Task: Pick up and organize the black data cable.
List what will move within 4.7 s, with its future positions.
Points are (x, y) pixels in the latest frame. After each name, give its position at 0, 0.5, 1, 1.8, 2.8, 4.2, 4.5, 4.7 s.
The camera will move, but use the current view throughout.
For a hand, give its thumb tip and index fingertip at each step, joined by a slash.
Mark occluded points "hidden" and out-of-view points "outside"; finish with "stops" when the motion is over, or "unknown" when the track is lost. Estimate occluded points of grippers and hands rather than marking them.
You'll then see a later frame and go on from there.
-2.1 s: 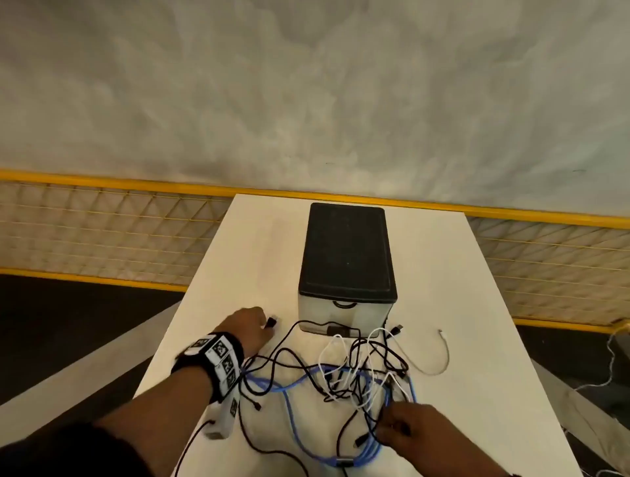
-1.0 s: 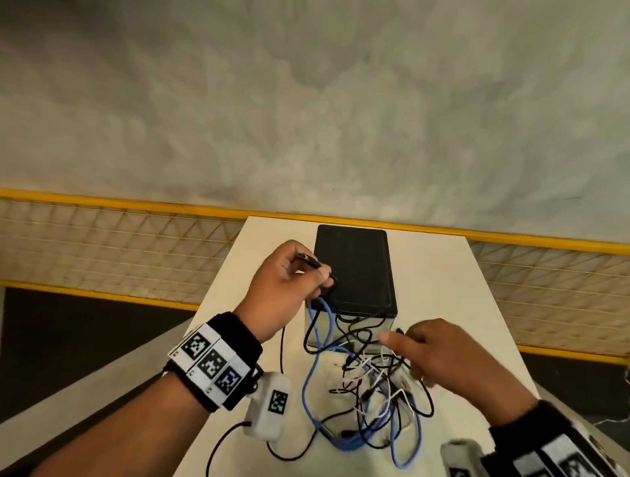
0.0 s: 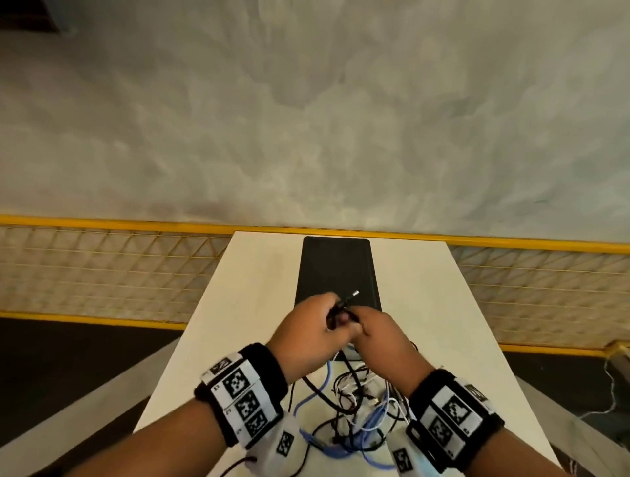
thick black data cable: (330, 393) (264, 403) (273, 449) (302, 380) (389, 441) hidden (108, 327) (224, 324)
left hand: (361, 327)/(344, 321) (316, 298)/(288, 303) (302, 340)/(286, 367) (298, 385)/(286, 387) (350, 350)/(350, 356) unknown
right hand: (338, 322)/(335, 329) (360, 332)/(367, 329) (332, 384)/(342, 402) (368, 376)/(367, 376) (372, 300)/(369, 296) (396, 317)/(391, 308) (428, 354)/(423, 352) (423, 398)/(428, 409)

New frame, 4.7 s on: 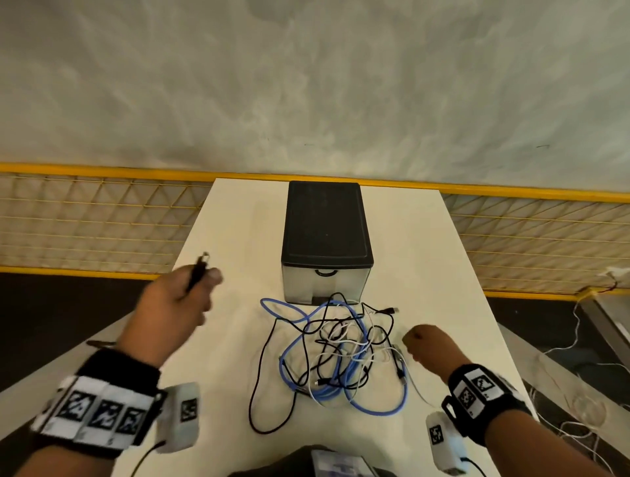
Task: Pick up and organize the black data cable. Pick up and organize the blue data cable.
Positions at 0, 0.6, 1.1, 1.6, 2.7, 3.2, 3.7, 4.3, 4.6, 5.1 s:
thick black data cable: (199, 273) (296, 287) (154, 352) (155, 352) (268, 223) (171, 310) (259, 238) (177, 204) (143, 340) (98, 210)
blue data cable: (333, 366) (333, 366) (372, 357) (351, 328) (330, 257) (331, 333) (307, 273) (273, 278) (291, 292) (169, 293)
left hand: (217, 271)/(222, 285) (318, 288)/(325, 297) (381, 283)/(386, 278) (353, 243)/(367, 263) (293, 228)/(284, 231) (321, 281)/(321, 259) (258, 252)/(254, 244) (193, 216)/(191, 205) (323, 299)/(322, 289) (121, 232)/(111, 227)
right hand: (407, 341)/(411, 352) (389, 365)/(389, 359) (404, 274)/(415, 270) (341, 333)/(340, 322) (353, 287)/(353, 294) (335, 284)/(332, 287) (334, 300)/(333, 303) (348, 284)/(346, 288) (332, 283)/(325, 285) (355, 318)/(351, 316)

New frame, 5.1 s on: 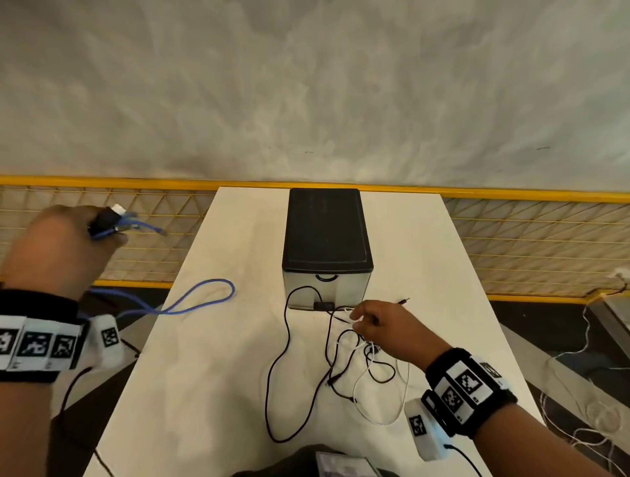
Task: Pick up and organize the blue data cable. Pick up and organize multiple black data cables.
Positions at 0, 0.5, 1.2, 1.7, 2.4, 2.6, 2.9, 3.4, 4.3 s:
thick black data cable: (103, 220) (256, 277) (172, 332) (184, 326) (173, 342) (254, 233) (115, 174) (171, 346) (193, 222)
blue data cable: (172, 300) (171, 313) (169, 335) (204, 319) (167, 337) (153, 338) (187, 240) (164, 344) (197, 235)
thin black data cable: (345, 369) (343, 372) (334, 321) (357, 317) (343, 334) (319, 291) (262, 248) (333, 340) (277, 257)
left hand: (126, 241)/(116, 236) (271, 280)/(246, 296) (328, 313)/(320, 318) (346, 292)/(366, 275) (336, 259)/(339, 279) (281, 219)/(293, 245) (164, 143)/(160, 179) (352, 307)/(351, 283) (217, 235)/(211, 224)
right hand: (355, 322)/(351, 321) (347, 372)/(339, 370) (333, 327)/(328, 327) (353, 277)/(346, 271) (323, 307)/(321, 305) (323, 305)/(325, 317) (330, 310)/(335, 318) (346, 298)/(336, 310) (351, 291)/(353, 302)

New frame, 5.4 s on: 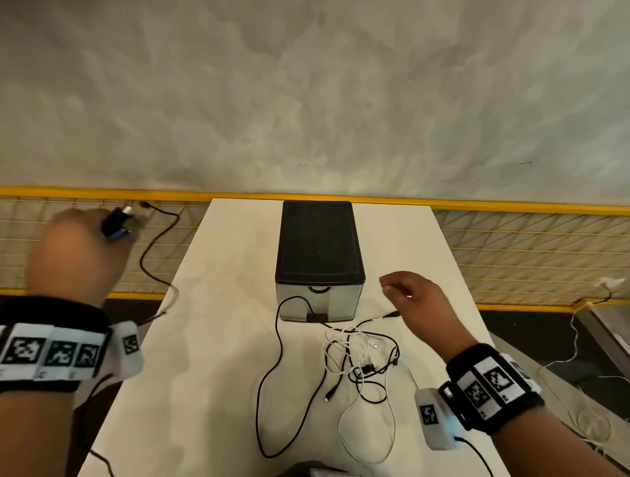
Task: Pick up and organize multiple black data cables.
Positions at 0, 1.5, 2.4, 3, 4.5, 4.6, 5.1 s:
thick black data cable: (114, 221) (166, 339) (154, 353) (75, 204) (143, 352) (235, 270) (217, 271)
blue data cable: (118, 234) (160, 346) (147, 355) (82, 183) (130, 364) hidden hidden
thin black data cable: (153, 251) (212, 302) (198, 304) (215, 321) (174, 308) (164, 312) hidden
long black data cable: (290, 379) (336, 342) (320, 354) (269, 293) (309, 370) (297, 323) (275, 272)
left hand: (139, 230)/(127, 244) (312, 281)/(311, 290) (333, 264)/(335, 272) (113, 169)/(121, 198) (290, 294)/(285, 296) (258, 269)/(258, 277) (229, 269)/(230, 229)
right hand: (386, 288)/(379, 282) (369, 280)/(370, 272) (323, 261)/(323, 221) (347, 313)/(347, 318) (312, 307)/(313, 314) (318, 314)/(316, 320) (325, 293)/(316, 295)

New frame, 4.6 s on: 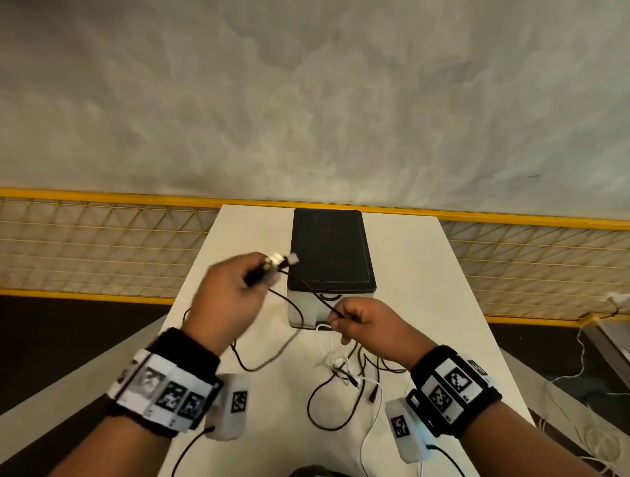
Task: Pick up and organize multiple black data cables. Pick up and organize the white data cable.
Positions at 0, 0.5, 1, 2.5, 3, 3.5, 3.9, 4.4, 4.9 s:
thick black data cable: (254, 275) (237, 276) hidden (176, 351) (213, 249) (96, 237) (159, 358) (163, 359) (159, 365)
blue data cable: hidden hidden hidden (169, 359) (132, 291) (106, 241) (123, 286) (155, 368) (158, 367)
thin black data cable: (186, 315) hidden hidden (202, 316) (212, 320) hidden hidden hidden hidden
long black data cable: (310, 329) (289, 279) (278, 328) (244, 297) (264, 257) (193, 324) (299, 310) (345, 279) (336, 263)
short black data cable: (369, 369) (369, 369) (369, 369) (369, 369) (369, 369) (369, 369) (361, 351) (343, 330) (352, 326)
left hand: (276, 275)/(276, 283) (248, 274)/(250, 236) (285, 267)/(294, 254) (319, 321)/(326, 318) (236, 254)/(233, 252) (122, 243)/(110, 244) (305, 317)/(301, 323) (365, 288)/(354, 291) (343, 265)/(339, 282)
right hand: (332, 321)/(331, 328) (339, 301)/(330, 302) (354, 293)/(346, 295) (344, 321)/(331, 321) (351, 330)/(348, 336) (378, 365)/(373, 366) (372, 390)/(374, 385) (364, 285)/(369, 298) (327, 310)/(330, 299)

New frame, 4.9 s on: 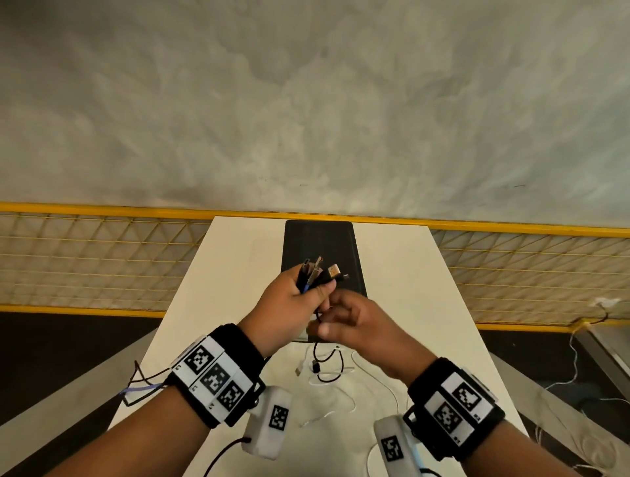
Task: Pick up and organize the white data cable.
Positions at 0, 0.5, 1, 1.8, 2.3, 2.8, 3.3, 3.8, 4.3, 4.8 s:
thick black data cable: (144, 388) (142, 185) (163, 214) (148, 388) (146, 395) (190, 233) (182, 248) (142, 385) (168, 275) (155, 385)
blue data cable: (143, 389) (195, 297) (172, 340) (144, 393) (143, 396) (225, 289) (182, 341) (137, 397) (141, 397) (145, 398)
thin black data cable: hidden (211, 302) hidden hidden hidden (228, 325) hidden hidden hidden hidden
long black data cable: (325, 277) (213, 297) (179, 214) (299, 295) (318, 291) (228, 320) (192, 238) (293, 328) (176, 272) (184, 373)
short black data cable: (325, 356) (273, 311) (247, 310) (287, 389) (295, 394) (274, 322) hidden hidden hidden (258, 404)
white data cable: (325, 395) (325, 395) (325, 395) (336, 338) (332, 379) (293, 318) (297, 345) (317, 347) (267, 315) (311, 366)
left hand: (332, 280)/(328, 296) (190, 158)/(190, 198) (210, 202)/(192, 228) (318, 301)/(323, 318) (342, 305)/(331, 316) (225, 217)/(225, 239) (228, 245)/(213, 245) (308, 343)/(298, 345) (193, 284)/(183, 278) (297, 369)/(289, 375)
right hand: (316, 325)/(319, 314) (339, 369)/(342, 379) (345, 351)/(347, 338) (339, 320)/(336, 332) (315, 335)/(313, 350) (336, 366)/(338, 372) (329, 350)/(340, 364) (313, 355)/(326, 369) (334, 358)/(343, 376) (307, 372)/(315, 384)

